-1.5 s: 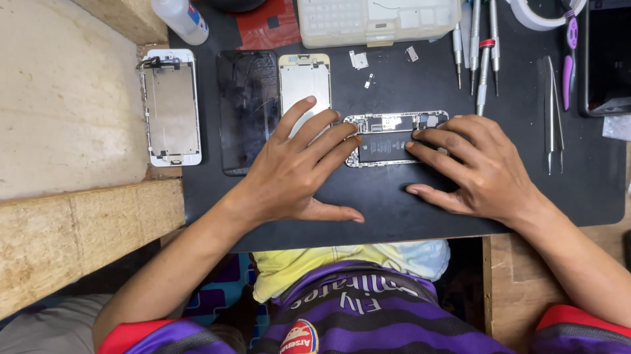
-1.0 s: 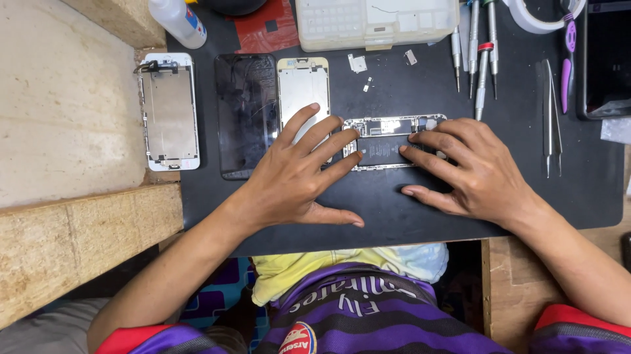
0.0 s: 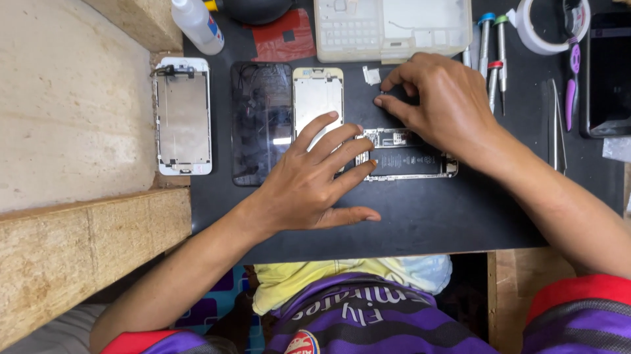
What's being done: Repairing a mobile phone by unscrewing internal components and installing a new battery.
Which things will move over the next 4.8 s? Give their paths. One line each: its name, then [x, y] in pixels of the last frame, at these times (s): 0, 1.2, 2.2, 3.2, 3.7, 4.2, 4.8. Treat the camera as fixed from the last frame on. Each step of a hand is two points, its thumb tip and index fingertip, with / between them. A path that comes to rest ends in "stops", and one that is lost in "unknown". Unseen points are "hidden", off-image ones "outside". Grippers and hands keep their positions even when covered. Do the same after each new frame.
small metal bracket: [381, 93] [381, 96] [382, 98] [383, 93] [375, 156] [388, 147] [402, 144]
left hand: [384, 220]/[370, 165] [371, 180]/[366, 162] [376, 193]/[357, 168] [375, 186]/[365, 164] [357, 161]/[359, 156] [358, 177]/[361, 171] [362, 184]/[358, 171]
right hand: [381, 100]/[389, 90] [382, 101]/[389, 93] [387, 94]/[392, 86] [385, 100]/[390, 90] [379, 165]/[385, 160] [389, 156]/[391, 155] [402, 149]/[407, 147]

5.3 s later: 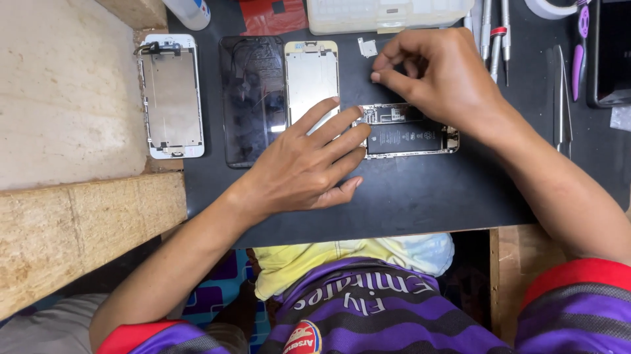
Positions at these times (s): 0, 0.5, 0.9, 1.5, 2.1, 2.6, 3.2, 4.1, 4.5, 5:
left hand: [363, 177]/[357, 149] [351, 148]/[348, 136] [347, 148]/[345, 139] [357, 156]/[360, 140] [357, 156]/[360, 143] [357, 154]/[358, 143] [357, 154]/[358, 143] [356, 154]/[357, 143] [356, 154]/[357, 145] [350, 149]/[350, 139]
right hand: [374, 74]/[379, 73] [378, 154]/[373, 131] [377, 161]/[372, 147] [379, 160]/[370, 145] [380, 167]/[372, 148] [381, 164]/[372, 147] stops

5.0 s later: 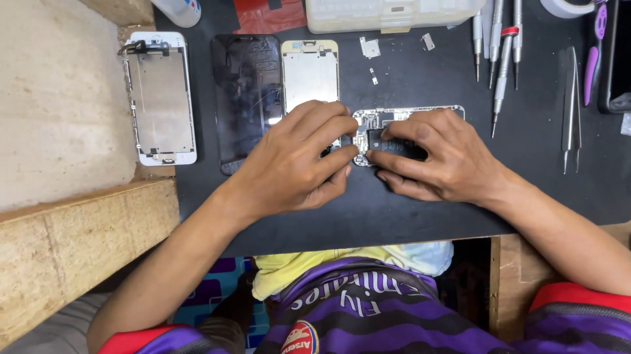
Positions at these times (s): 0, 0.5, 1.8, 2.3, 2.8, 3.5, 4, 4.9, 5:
left hand: [351, 158]/[351, 149] [352, 160]/[351, 153] [356, 165]/[360, 152] [355, 164]/[356, 155] [361, 169]/[359, 154] [355, 165]/[354, 149] stops

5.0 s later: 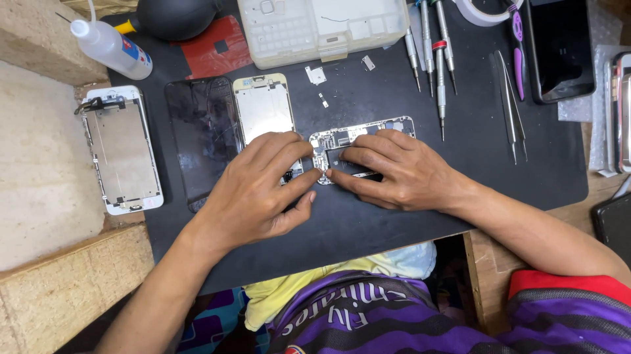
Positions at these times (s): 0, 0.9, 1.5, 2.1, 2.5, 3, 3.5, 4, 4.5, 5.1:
small metal bracket: [323, 100] [323, 100] [323, 100] [323, 100] [323, 100] [323, 100] [320, 102] [321, 98] [324, 121] [316, 170]
left hand: [315, 188]/[317, 173] [318, 190]/[313, 178] [329, 204]/[319, 179] [327, 207]/[319, 178] [323, 202]/[318, 176] [311, 192]/[308, 170] [298, 171]/[301, 164] stops
right hand: [349, 183]/[333, 171] [346, 174]/[347, 150] [339, 108]/[337, 91] [342, 87]/[338, 73] [340, 85]/[335, 72] [338, 79]/[332, 69] [324, 103]/[317, 89] [330, 103]/[325, 90] [334, 126]/[330, 123] [322, 176]/[322, 172]

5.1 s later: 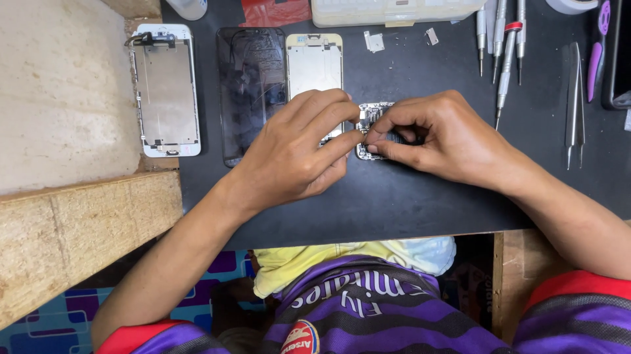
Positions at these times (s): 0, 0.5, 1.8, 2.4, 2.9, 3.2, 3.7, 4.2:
left hand: [344, 137]/[354, 134] [343, 144]/[351, 139] [371, 175]/[365, 145] [371, 173]/[363, 145] [368, 170]/[364, 143] [367, 170]/[362, 144] [369, 171]/[365, 142] [370, 172]/[368, 142]
right hand: [369, 148]/[369, 145] [371, 142]/[371, 140] [386, 150]/[380, 133] [385, 145]/[379, 135] [386, 139]/[369, 130] [384, 138]/[367, 133] [388, 135]/[380, 126] [493, 54]/[487, 61]

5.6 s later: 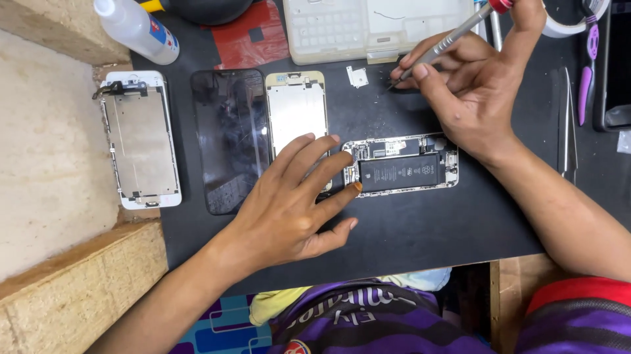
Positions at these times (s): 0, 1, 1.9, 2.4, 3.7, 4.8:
silver screwdriver with red cap: [446, 43] [455, 38] [456, 39] [457, 42] [396, 159] [386, 186]
right hand: [418, 62]/outside [437, 49]/outside [435, 54]/outside [439, 54]/outside [383, 168]/[423, 143] [370, 186]/[409, 178]

